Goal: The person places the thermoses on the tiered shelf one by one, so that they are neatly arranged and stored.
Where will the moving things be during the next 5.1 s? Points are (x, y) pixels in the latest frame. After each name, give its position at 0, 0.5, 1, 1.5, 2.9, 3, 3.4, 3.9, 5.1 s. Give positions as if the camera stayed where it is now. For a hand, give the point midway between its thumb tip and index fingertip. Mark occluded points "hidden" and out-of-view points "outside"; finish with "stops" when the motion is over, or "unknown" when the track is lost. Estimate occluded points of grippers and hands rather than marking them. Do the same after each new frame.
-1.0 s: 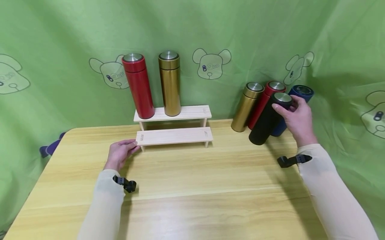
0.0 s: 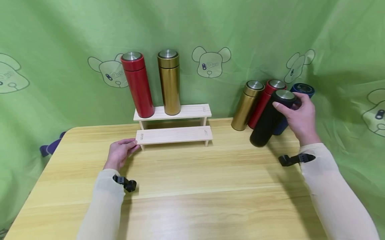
black thermos: (271, 119) (267, 119) (263, 116) (257, 115) (238, 97) (237, 97) (235, 94) (230, 87) (212, 81)
right hand: (291, 98) (288, 97) (282, 94) (275, 92) (256, 72) (254, 71) (252, 67) (246, 59) (228, 52)

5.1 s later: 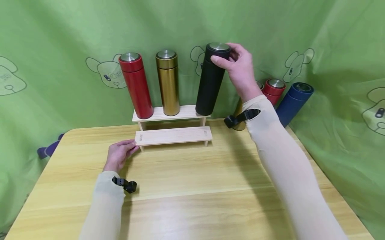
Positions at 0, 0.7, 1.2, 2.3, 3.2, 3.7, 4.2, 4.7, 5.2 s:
black thermos: (211, 81) (203, 81) stops
right hand: (226, 52) (216, 55) (212, 57) (214, 56) (237, 67) (252, 73) (269, 74) (284, 76) (295, 83)

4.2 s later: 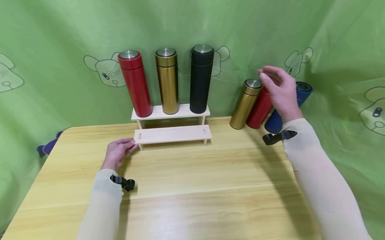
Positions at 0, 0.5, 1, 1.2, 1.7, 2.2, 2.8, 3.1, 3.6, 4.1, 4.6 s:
blue thermos: (286, 109) (286, 109) (286, 109) (286, 109) (286, 109) (286, 108) (287, 110) (287, 113) (286, 115) (277, 118) (266, 120)
right hand: (269, 72) (284, 75) (295, 82) (299, 83) (311, 87) (309, 91) (308, 91) (309, 92) (307, 94) (297, 98) (285, 101)

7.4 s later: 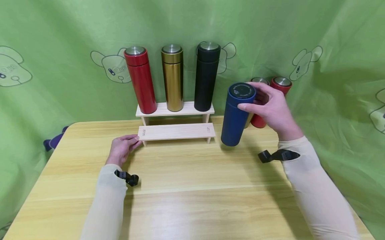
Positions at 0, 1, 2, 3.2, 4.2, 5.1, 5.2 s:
blue thermos: (236, 116) (216, 120) (198, 122) (177, 120) (153, 107) (147, 110) (147, 109)
right hand: (250, 95) (227, 100) (208, 102) (186, 98) (162, 83) (153, 87) (152, 87)

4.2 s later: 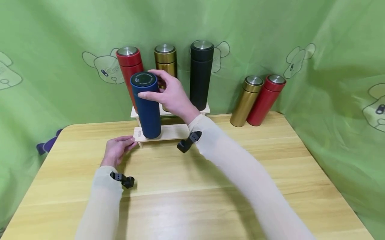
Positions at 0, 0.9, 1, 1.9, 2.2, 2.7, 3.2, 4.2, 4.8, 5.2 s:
right hand: (155, 83) (146, 88) (146, 87) (147, 87) (150, 88) (159, 89) (177, 91) (201, 95) (215, 98) (224, 96)

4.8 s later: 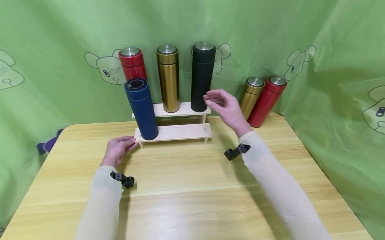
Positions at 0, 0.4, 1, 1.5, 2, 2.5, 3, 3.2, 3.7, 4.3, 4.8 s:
red thermos: (265, 103) (265, 103) (265, 103) (265, 103) (265, 103) (265, 103) (265, 102) (265, 103) (265, 102) (267, 103) (272, 106)
right hand: (216, 99) (225, 97) (238, 93) (253, 86) (269, 82) (288, 78) (288, 82) (287, 83) (283, 85) (285, 85) (292, 87)

